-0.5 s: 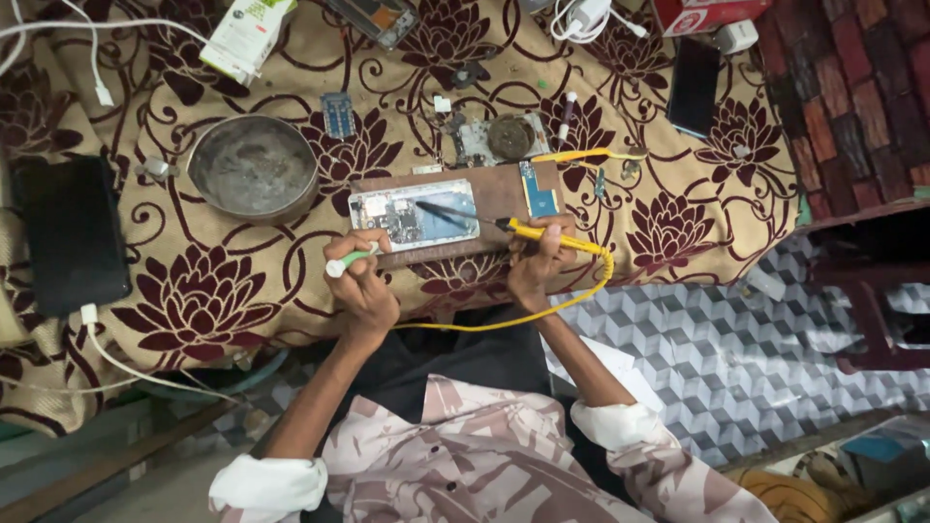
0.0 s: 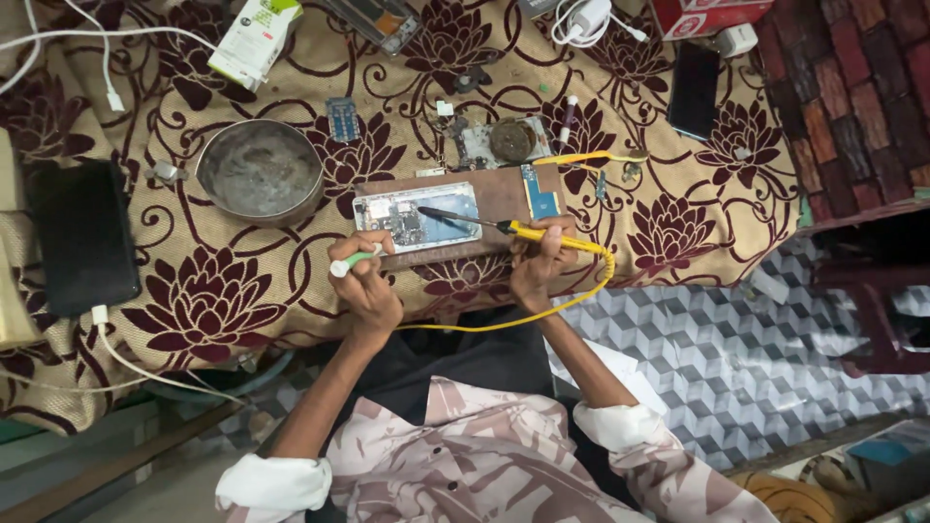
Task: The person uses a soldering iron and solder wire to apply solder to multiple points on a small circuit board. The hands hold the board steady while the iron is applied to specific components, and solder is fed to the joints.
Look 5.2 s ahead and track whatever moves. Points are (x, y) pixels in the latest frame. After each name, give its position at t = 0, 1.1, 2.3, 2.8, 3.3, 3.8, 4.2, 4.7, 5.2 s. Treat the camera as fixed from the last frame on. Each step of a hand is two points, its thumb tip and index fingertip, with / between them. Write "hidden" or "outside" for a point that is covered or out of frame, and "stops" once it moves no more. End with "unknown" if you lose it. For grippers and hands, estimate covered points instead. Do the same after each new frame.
yellow soldering iron: (526, 231) (524, 237) (512, 240) (493, 226) (529, 227) (579, 147) (580, 147) (591, 126) (574, 122)
right hand: (557, 229)/(539, 229) (556, 230)/(538, 228) (538, 238)/(528, 239) (501, 208)/(505, 226) (559, 210)/(544, 221) (598, 132)/(582, 146) (598, 129)/(593, 134) (596, 126)/(604, 118) (587, 101)/(573, 116)

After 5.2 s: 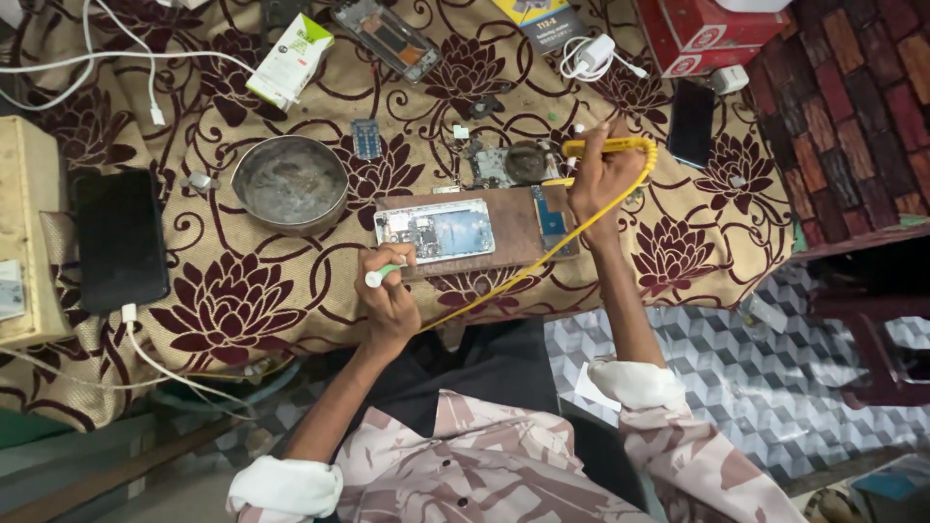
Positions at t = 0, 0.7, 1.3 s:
yellow soldering iron: (584, 147) (572, 193) (554, 228)
green and white screwdriver: (382, 273) (398, 256) (417, 256)
left hand: (395, 272)/(398, 260) (385, 261)/(409, 244) (395, 270)/(417, 242)
right hand: (596, 128)/(583, 142) (591, 201)/(575, 189) (582, 227)/(554, 222)

